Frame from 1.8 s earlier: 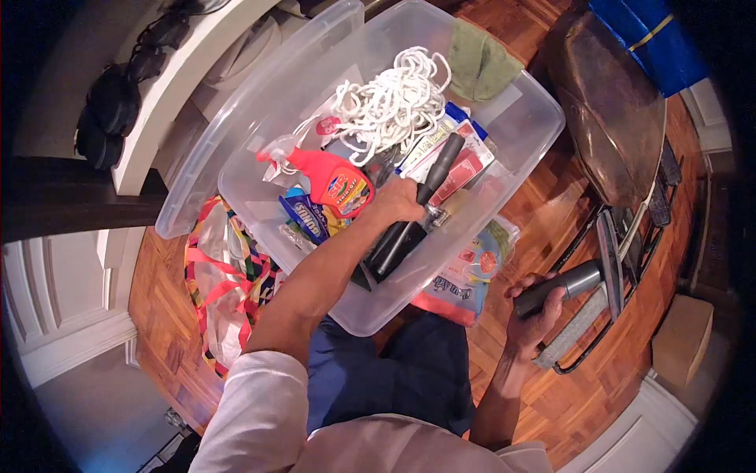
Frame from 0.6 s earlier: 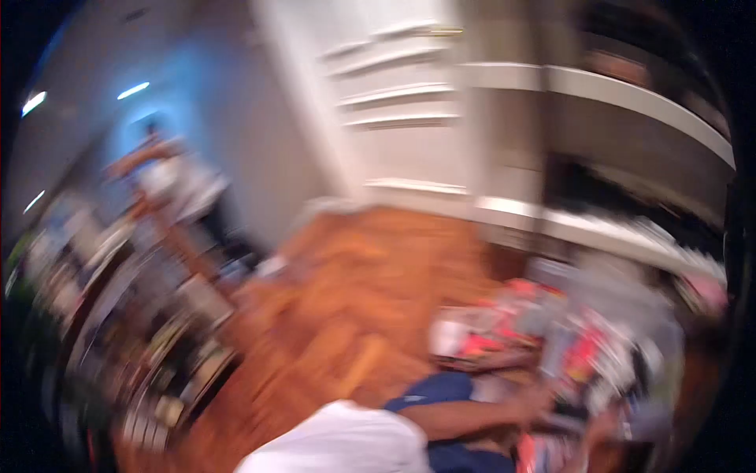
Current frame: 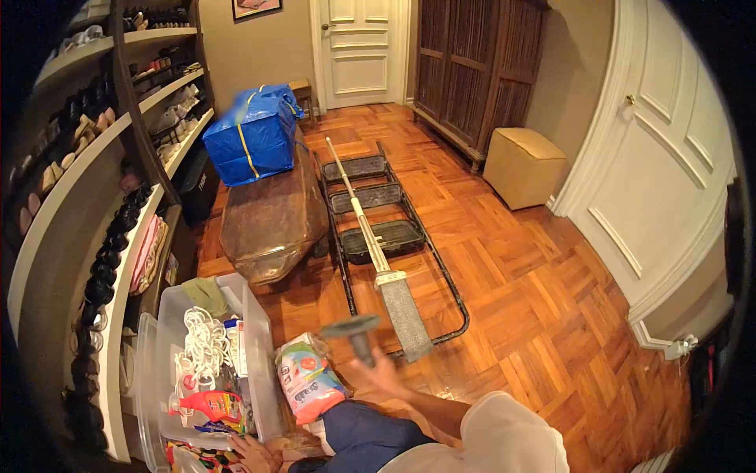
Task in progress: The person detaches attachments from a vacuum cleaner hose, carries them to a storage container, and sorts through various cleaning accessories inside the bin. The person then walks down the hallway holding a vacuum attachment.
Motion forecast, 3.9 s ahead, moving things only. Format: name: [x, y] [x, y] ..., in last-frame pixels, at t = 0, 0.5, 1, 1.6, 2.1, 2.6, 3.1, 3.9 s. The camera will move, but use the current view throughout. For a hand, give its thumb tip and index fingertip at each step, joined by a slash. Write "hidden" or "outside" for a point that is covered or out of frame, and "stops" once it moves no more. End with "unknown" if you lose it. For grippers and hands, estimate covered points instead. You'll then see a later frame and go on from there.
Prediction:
gray T-shaped vacuum floor nozzle: [354, 332] [491, 73] [283, 225] [213, 298] [210, 303] stops
pair of short black vacuum attachments: [240, 402] [240, 402] [240, 402] [261, 395] [263, 395] [216, 381] [203, 385] [209, 387]
left hand: [281, 448]/[249, 438] [282, 443]/[246, 434] [248, 435]/[231, 428] [257, 388]/[254, 384] [259, 395]/[256, 390] [219, 379]/[215, 374] [201, 376]/[195, 372] [201, 380]/[197, 374]
right hand: [353, 358]/[362, 350] [475, 92]/[480, 114] [300, 259]/[309, 258] [214, 324]/[224, 317] stops

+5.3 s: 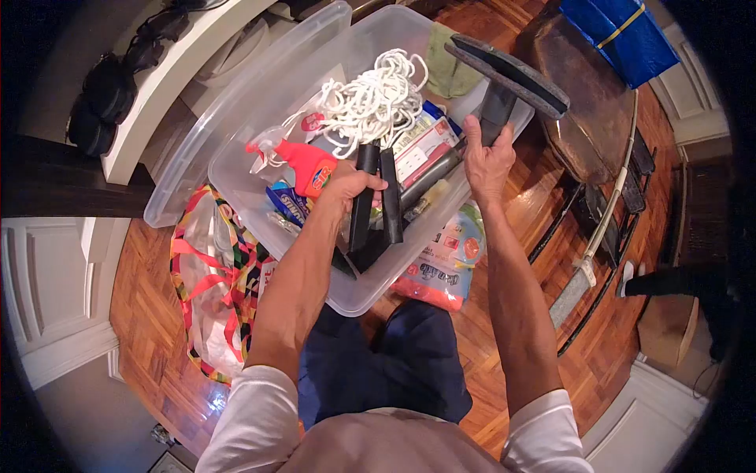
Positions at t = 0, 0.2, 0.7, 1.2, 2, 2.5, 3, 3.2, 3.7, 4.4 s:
gray T-shaped vacuum floor nozzle: [503, 85] [504, 85] [507, 84] [511, 89] [514, 87] [512, 87] [510, 87] [510, 90] [510, 89] [521, 90]
pair of short black vacuum attachments: [376, 195] [368, 192] [365, 204] [365, 204] [365, 205] [367, 208] [370, 211] [361, 199] [360, 201] [341, 224]
left hand: [386, 183]/[379, 174] [380, 183]/[375, 174] [364, 196]/[359, 193] [368, 199]/[366, 196] [369, 206]/[367, 200] [372, 212]/[371, 202] [374, 212]/[376, 202] [382, 187]/[380, 180] [381, 162]/[382, 165] [383, 209]/[379, 198]

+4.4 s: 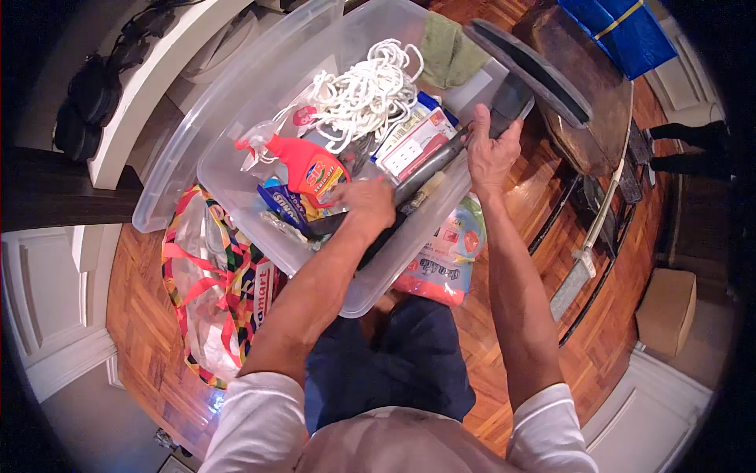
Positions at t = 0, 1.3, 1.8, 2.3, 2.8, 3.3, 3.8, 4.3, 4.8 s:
gray T-shaped vacuum floor nozzle: [523, 80] [511, 80] [515, 82] [516, 87] [524, 280] [529, 291] [611, 342] stops
long gray vacuum crevice tool: [422, 173] [390, 164] [391, 183] [384, 179] [384, 179] [384, 179] [384, 179] [384, 179] hidden
pair of short black vacuum attachments: [337, 221] [366, 238] [366, 238] [366, 238] [366, 238] [366, 238] [366, 238] [366, 238] hidden
multicolored Alfamart shopping bag: [217, 284] [217, 284] [217, 284] [217, 284] [231, 274] [197, 355] [82, 355] outside [391, 136]
orange and blue plastic packet: [443, 254] [443, 254] [443, 254] [443, 254] [443, 254] [443, 254] [489, 255] [446, 115] hidden
left hand: [380, 204]/[375, 192] [378, 164]/[399, 161] [381, 197]/[383, 192] [279, 267]/[243, 236] [225, 303]/[193, 292] [158, 379]/[152, 368] unknown
right hand: [478, 104]/[494, 114] [483, 103]/[494, 109] [484, 104]/[500, 109] [494, 106]/[496, 113] [493, 277]/[491, 283] [475, 280]/[493, 275] [493, 249]/[499, 244] [464, 134]/[502, 122] [489, 283]/[500, 280]

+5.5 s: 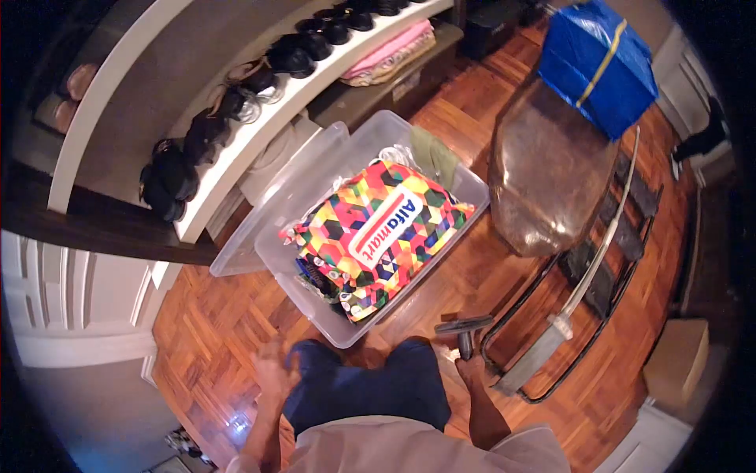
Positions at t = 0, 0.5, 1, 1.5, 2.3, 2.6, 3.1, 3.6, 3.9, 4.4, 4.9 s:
gray T-shaped vacuum floor nozzle: [464, 329] [345, 352] hidden hidden hidden hidden hidden hidden hidden hidden hidden
left hand: [295, 353]/[281, 334] [258, 340]/[229, 313] [244, 410]/[245, 393] outside outside outside unknown
right hand: [459, 356]/[469, 351] [453, 363]/[455, 364] [182, 325]/[191, 348] outside outside unknown

